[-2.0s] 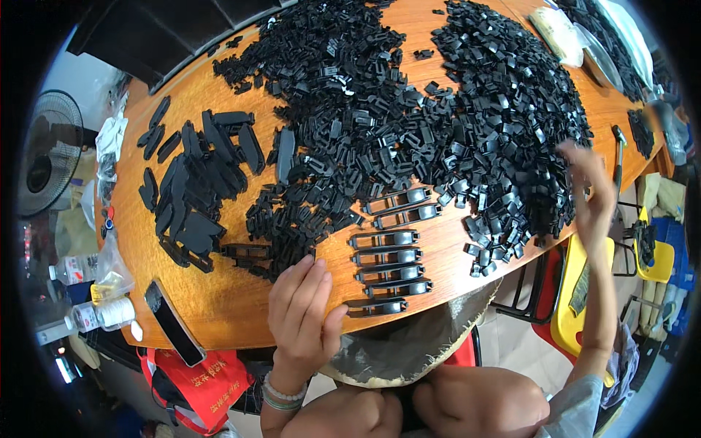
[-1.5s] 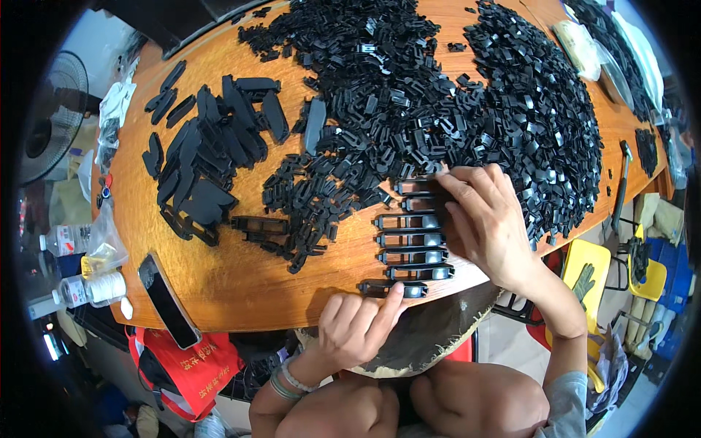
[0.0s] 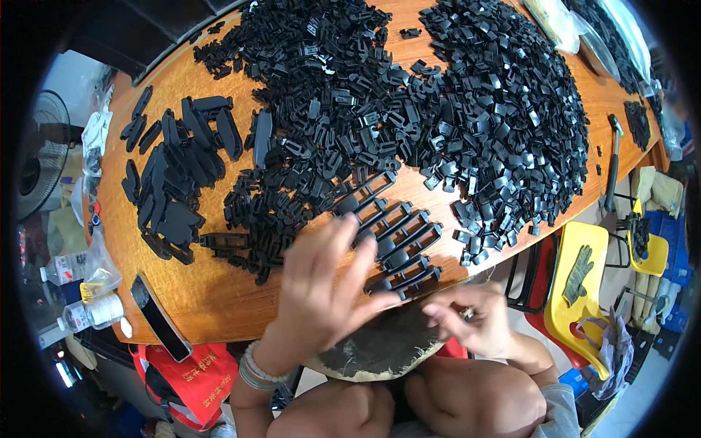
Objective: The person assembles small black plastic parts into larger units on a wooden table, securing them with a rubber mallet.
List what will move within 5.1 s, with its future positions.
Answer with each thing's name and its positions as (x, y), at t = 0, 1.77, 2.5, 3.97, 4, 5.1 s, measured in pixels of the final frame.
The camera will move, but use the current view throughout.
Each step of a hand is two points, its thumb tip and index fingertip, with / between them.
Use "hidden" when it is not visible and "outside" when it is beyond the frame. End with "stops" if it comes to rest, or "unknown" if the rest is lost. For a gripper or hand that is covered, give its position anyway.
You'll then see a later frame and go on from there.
left hand: (389, 296)/(370, 243) (395, 309)/(388, 297) (396, 310)/(391, 298) (395, 309)/(394, 295) (394, 310)/(393, 296) (398, 313)/(389, 299)
right hand: (433, 305)/(427, 299) (437, 284)/(438, 272) (444, 299)/(431, 281) (480, 163)/(479, 155) (482, 169)/(482, 162) (430, 279)/(435, 267)

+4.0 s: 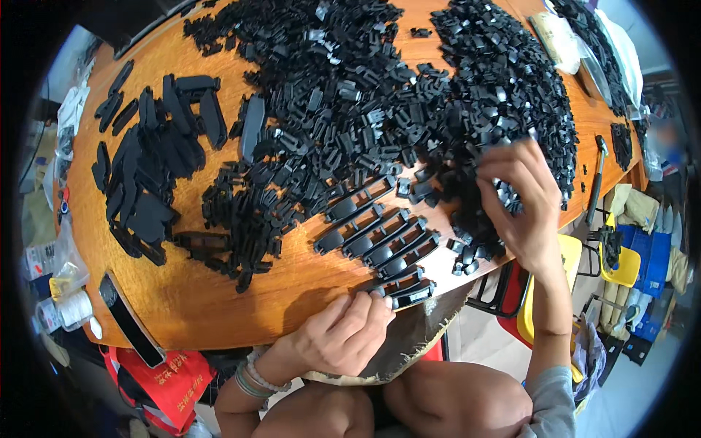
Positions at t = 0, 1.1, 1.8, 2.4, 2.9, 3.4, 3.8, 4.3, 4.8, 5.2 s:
black plastic slotted frame: (394, 281) (400, 285) (413, 277) stops
left hand: (384, 316)/(385, 303) (388, 320)/(380, 306) (381, 318)/(381, 305) (392, 324)/(393, 303) (400, 319)/(400, 289) stops
right hand: (485, 181)/(489, 175) (425, 288)/(433, 276) (484, 211)/(481, 198) (481, 204)/(480, 190) (443, 267)/(439, 253) (445, 274)/(436, 251) (486, 212)/(473, 200) (474, 203)/(477, 195) (437, 251)/(434, 233) (397, 336)/(391, 313)

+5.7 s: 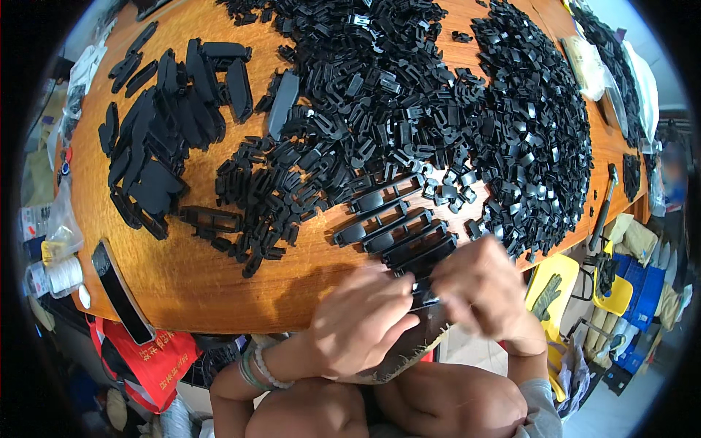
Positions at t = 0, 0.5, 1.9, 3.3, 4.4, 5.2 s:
left hand: (409, 319)/(409, 295) (417, 304)/(408, 270) (408, 304)/(401, 272) (408, 297)/(395, 266) (403, 282)/(381, 252) (396, 280)/(377, 251)
right hand: (440, 286)/(439, 288) (453, 253)/(443, 229) (495, 187)/(511, 174) (509, 151)/(501, 129) (403, 233)/(397, 221) (500, 142)/(492, 129)

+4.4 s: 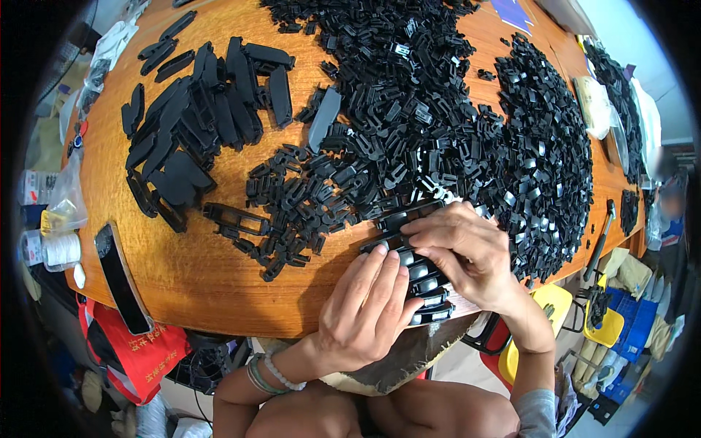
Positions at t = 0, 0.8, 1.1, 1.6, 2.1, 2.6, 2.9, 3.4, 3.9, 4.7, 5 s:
black plastic slotted frame: (390, 242) (394, 238) (395, 237) (395, 236) (418, 227) stops
long black plastic cover: hidden hidden hidden hidden hidden hidden hidden hidden (276, 95) (294, 67) (300, 71)
small black plastic clip: hidden hidden (494, 165) (503, 205) (441, 213) (429, 215) (429, 215) (426, 213) hidden hidden hidden
left hand: (415, 297)/(398, 268) (408, 296)/(395, 267) (411, 296)/(395, 267) (412, 301)/(404, 267) (427, 289)/(401, 238) (435, 292)/(400, 239) (435, 291)/(402, 239) (435, 289)/(405, 237) (432, 290)/(401, 237) (303, 82)/(272, 84) (279, 63)/(279, 78)
right hand: (420, 252)/(417, 240) (512, 175)/(507, 163) (502, 175)/(501, 161) (506, 212)/(510, 192) (449, 218)/(450, 210) (444, 215)/(445, 206) (446, 213)/(447, 203) (441, 214)/(441, 204) (431, 211)/(443, 205) (461, 274)/(469, 268) (459, 285)/(461, 267)

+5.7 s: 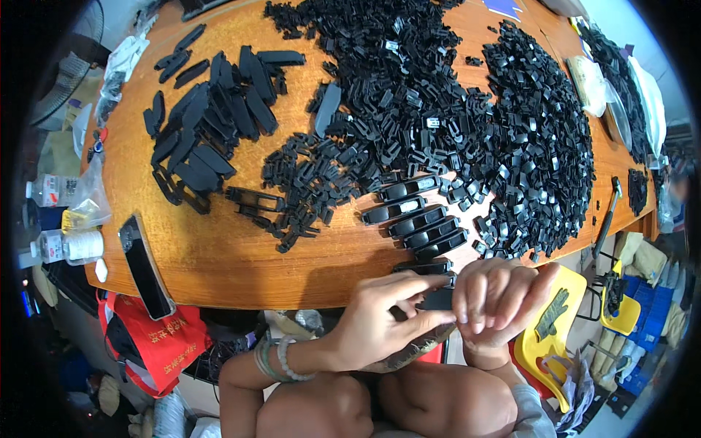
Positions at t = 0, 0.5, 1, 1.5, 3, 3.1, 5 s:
long black plastic cover: (435, 299) (450, 289) (454, 295) (449, 283) (450, 240) (449, 241) (451, 191)
left hand: (443, 318)/(442, 282) (409, 308)/(412, 295) (411, 317)/(413, 301) (417, 316)/(415, 299) (428, 305)/(428, 288) (427, 305)/(428, 287) (443, 306)/(432, 248)
right hand: (567, 263)/(500, 330) (543, 310)/(476, 321) (546, 336)/(476, 335) (552, 315)/(476, 328) (555, 232)/(492, 274) (553, 232)/(491, 275) (558, 170)/(488, 222)

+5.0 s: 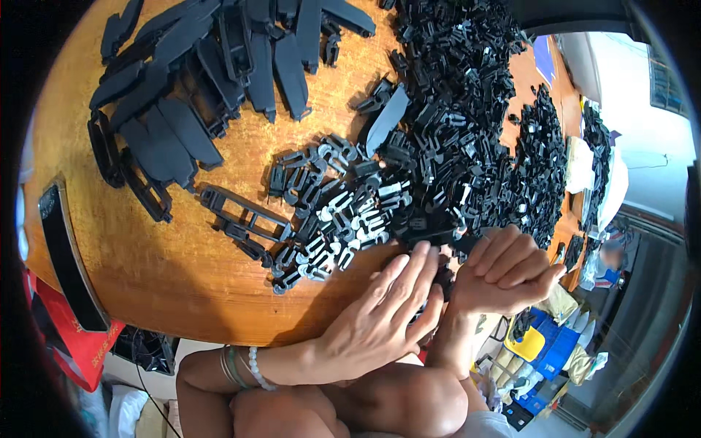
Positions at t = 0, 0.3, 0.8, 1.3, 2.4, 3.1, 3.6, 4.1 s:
black plastic slotted frame: (429, 235) (430, 233) (418, 233) (403, 260) hidden hidden hidden hidden
black plastic slotted frame: hidden hidden (421, 251) (393, 280) hidden hidden hidden hidden
black plastic slotted frame: (423, 270) (423, 270) (423, 270) (410, 296) hidden hidden hidden hidden
black plastic slotted frame: hidden hidden (441, 283) (425, 308) hidden hidden hidden hidden
black plastic slotted frame: (437, 293) (437, 293) (437, 293) (433, 313) hidden hidden hidden hidden
black plastic slotted frame: (427, 321) (427, 321) (427, 321) (410, 329) hidden hidden hidden hidden
long black plastic cover: (464, 244) (452, 236) hidden hidden hidden (390, 306) (390, 292) (405, 301)
small black plastic clip: hidden hidden hidden hidden (449, 241) (450, 245) (445, 270) (442, 293)
left hand: (420, 340)/(427, 290) (413, 324)/(417, 282) (394, 338)/(421, 287) (372, 351)/(395, 319) (353, 389)/(384, 356) (392, 324)/(400, 285) (388, 301)/(398, 278) (401, 297)/(415, 279)
right hand: (565, 269)/(500, 293) (559, 247)/(499, 274) (485, 242)/(454, 232) (465, 276)/(439, 267) (439, 333)/(419, 321) (453, 249)/(462, 235) (439, 275)/(456, 272) (438, 296)/(455, 299)

